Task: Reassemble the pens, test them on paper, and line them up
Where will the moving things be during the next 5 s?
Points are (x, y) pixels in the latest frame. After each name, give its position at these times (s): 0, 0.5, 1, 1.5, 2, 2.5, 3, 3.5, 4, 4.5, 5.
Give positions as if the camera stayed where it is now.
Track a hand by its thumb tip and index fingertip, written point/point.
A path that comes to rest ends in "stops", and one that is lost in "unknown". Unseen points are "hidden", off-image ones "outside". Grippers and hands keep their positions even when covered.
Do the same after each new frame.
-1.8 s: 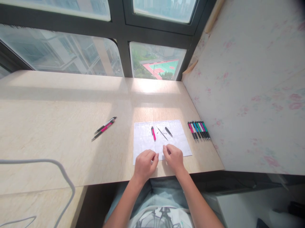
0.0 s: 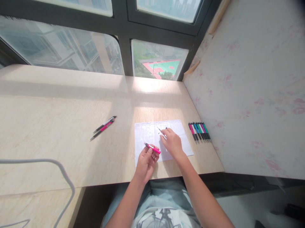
thin ink refill: (162, 133) (162, 133) (162, 133) (162, 133) (162, 133) (162, 136) (167, 145) (175, 148) (169, 152) (167, 151) (163, 148)
tiny pen clicker piece: (159, 134) (158, 132) (161, 150) (161, 149) hidden hidden hidden hidden hidden hidden hidden
right hand: (162, 135)/(161, 133) (160, 133)/(158, 135) (166, 149)/(164, 148) (163, 150)/(160, 150) (170, 141)/(170, 139) (170, 140)/(168, 142) (176, 146)/(174, 145) (186, 148)/(186, 148) (172, 154)/(171, 156) (168, 151)/(170, 156) (170, 137)/(166, 136)

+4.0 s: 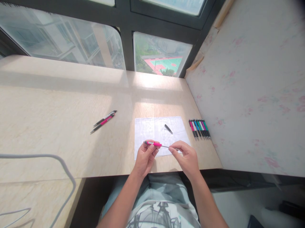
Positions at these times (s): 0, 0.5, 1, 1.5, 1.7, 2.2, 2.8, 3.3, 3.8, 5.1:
thin ink refill: (168, 147) (166, 146) (162, 143) stops
black pen grip section: (169, 129) (169, 129) (169, 129) (169, 129) (169, 129) (169, 129) (169, 129) (169, 129) (169, 129) (175, 137)
small pen spring: (164, 130) (164, 130) hidden hidden hidden (176, 139) (174, 142) (169, 144) (165, 143) (167, 142)
right hand: (171, 149)/(170, 151) (167, 146)/(169, 151) (169, 133)/(166, 132) (167, 130)/(166, 132) (167, 131)/(165, 132) (178, 140)/(177, 138) (177, 143)/(176, 142) (171, 145)/(169, 143) (166, 144)/(163, 143) (179, 140)/(178, 140)

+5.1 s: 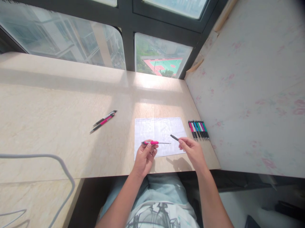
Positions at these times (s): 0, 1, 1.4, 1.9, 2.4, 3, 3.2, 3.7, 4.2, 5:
black pen grip section: (175, 138) (176, 145) (169, 146) (169, 147) (169, 148) (167, 145) stops
right hand: (179, 141)/(178, 141) (182, 148)/(180, 145) (176, 148)/(174, 146) (175, 149)/(173, 148) (175, 147)/(174, 154) (176, 148)/(173, 146) (176, 146)/(174, 148) (174, 147)/(173, 148) (172, 148)/(170, 146) (173, 148)/(171, 142)

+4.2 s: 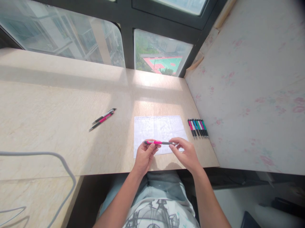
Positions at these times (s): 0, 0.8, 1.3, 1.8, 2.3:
right hand: (172, 146)/(170, 143) (173, 146)/(171, 140) (173, 145)/(171, 149) (172, 145)/(170, 149) (171, 148)/(170, 153)

